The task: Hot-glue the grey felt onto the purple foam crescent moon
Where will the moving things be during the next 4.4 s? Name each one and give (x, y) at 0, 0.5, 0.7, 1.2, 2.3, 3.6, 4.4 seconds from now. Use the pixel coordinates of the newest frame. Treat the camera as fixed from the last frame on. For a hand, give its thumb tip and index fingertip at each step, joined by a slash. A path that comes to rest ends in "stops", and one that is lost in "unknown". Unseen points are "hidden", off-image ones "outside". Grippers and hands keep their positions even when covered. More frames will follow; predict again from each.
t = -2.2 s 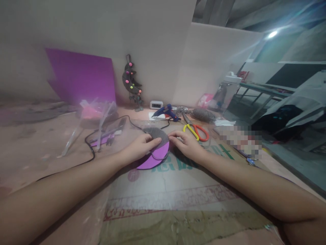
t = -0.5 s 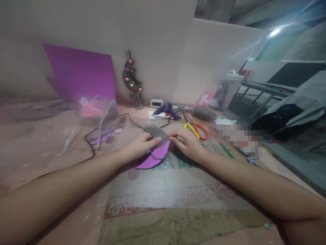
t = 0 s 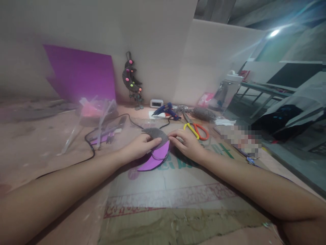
purple foam crescent moon partly covered in grey: (161, 146) (161, 143) (162, 141) (163, 139) (164, 139) (165, 140) (166, 141)
left hand: (162, 139)/(157, 147) (162, 135)/(154, 145) (161, 132)/(155, 143) (159, 131)/(154, 144) (158, 129)/(154, 141) (159, 132)/(158, 133) (159, 132)/(156, 134)
right hand: (170, 138)/(167, 139) (168, 139)/(167, 141) (169, 137)/(169, 142) (173, 134)/(168, 136) (170, 135)/(169, 141) (177, 129)/(174, 129) (169, 118)/(171, 110)

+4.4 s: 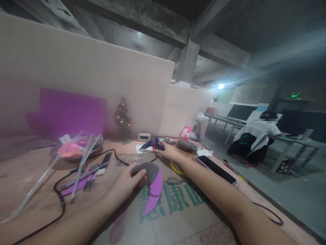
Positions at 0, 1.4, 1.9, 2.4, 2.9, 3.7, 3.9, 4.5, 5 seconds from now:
purple foam crescent moon partly covered in grey: (155, 179) (151, 172) stops
blue hot glue gun: (153, 144) (174, 180) (172, 182) (173, 183) (172, 183) (173, 181) (173, 180) (175, 175) (176, 173)
right hand: (156, 151)/(158, 144) (171, 187)/(173, 183) (169, 188)/(174, 185) (169, 189)/(174, 186) (169, 190)/(173, 186) (170, 188)/(176, 185) (170, 186)/(176, 184) (172, 180)/(178, 180) (173, 178)/(176, 176)

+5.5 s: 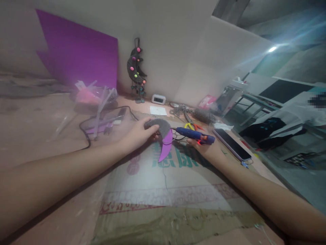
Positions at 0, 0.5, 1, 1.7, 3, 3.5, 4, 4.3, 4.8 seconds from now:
blue hot glue gun: (194, 135) (197, 133) (195, 134) (195, 135) (195, 135) (199, 121) (173, 107) stops
right hand: (187, 139)/(189, 138) (190, 137)/(191, 137) (189, 139)/(190, 138) (188, 139)/(191, 135) (188, 139)/(191, 135) (194, 125)/(193, 128) (171, 112)/(172, 109) (175, 108)/(179, 104) (175, 139)/(169, 128)

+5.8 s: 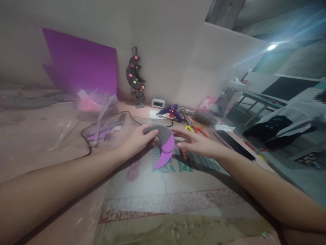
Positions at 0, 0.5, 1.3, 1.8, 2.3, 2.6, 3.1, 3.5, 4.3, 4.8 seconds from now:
purple foam crescent moon partly covered in grey: (167, 140) (167, 143) (169, 149) (170, 145) (171, 139) (171, 141) (171, 144) (171, 144) (172, 147) (173, 149)
left hand: (159, 132)/(159, 134) (159, 135)/(157, 136) (161, 141)/(159, 143) (161, 136)/(159, 139) (163, 133)/(159, 140) (163, 135)/(158, 146) (164, 137)/(159, 147) (164, 137)/(159, 146) (165, 140)/(159, 148) (167, 143)/(161, 150)
right hand: (177, 145)/(170, 130) (179, 143)/(180, 145) (179, 137)/(179, 140) (180, 134)/(179, 129) (176, 137)/(181, 146) (173, 141)/(171, 144) (169, 146)/(170, 150) (173, 140)/(175, 148) (176, 137)/(175, 138) (175, 138)/(174, 140)

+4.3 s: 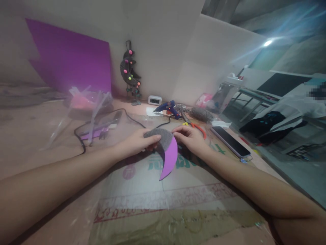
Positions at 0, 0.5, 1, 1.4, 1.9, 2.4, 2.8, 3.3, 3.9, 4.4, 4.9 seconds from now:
right hand: (173, 134)/(171, 135) (172, 135)/(171, 137) (173, 133)/(173, 141) (168, 139)/(168, 144) (176, 132)/(176, 131) (174, 133)/(170, 130) (173, 134)/(168, 132) (172, 134)/(167, 135) (172, 131)/(171, 138) stops

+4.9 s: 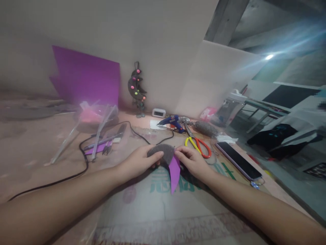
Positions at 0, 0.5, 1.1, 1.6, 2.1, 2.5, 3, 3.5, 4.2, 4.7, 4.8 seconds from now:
purple foam crescent moon partly covered in grey: (171, 159) (172, 157) (171, 153) stops
left hand: (164, 154)/(160, 161) (164, 153)/(163, 156) (162, 148)/(158, 156) stops
right hand: (175, 152)/(175, 158) (173, 155)/(171, 157) (172, 158)/(172, 164) (169, 162)/(171, 166) (170, 162)/(171, 167) (180, 146)/(178, 148) (181, 150)/(183, 143) (183, 153)/(184, 149) (185, 155)/(184, 154) (181, 153)/(180, 150) (180, 152)/(179, 149)

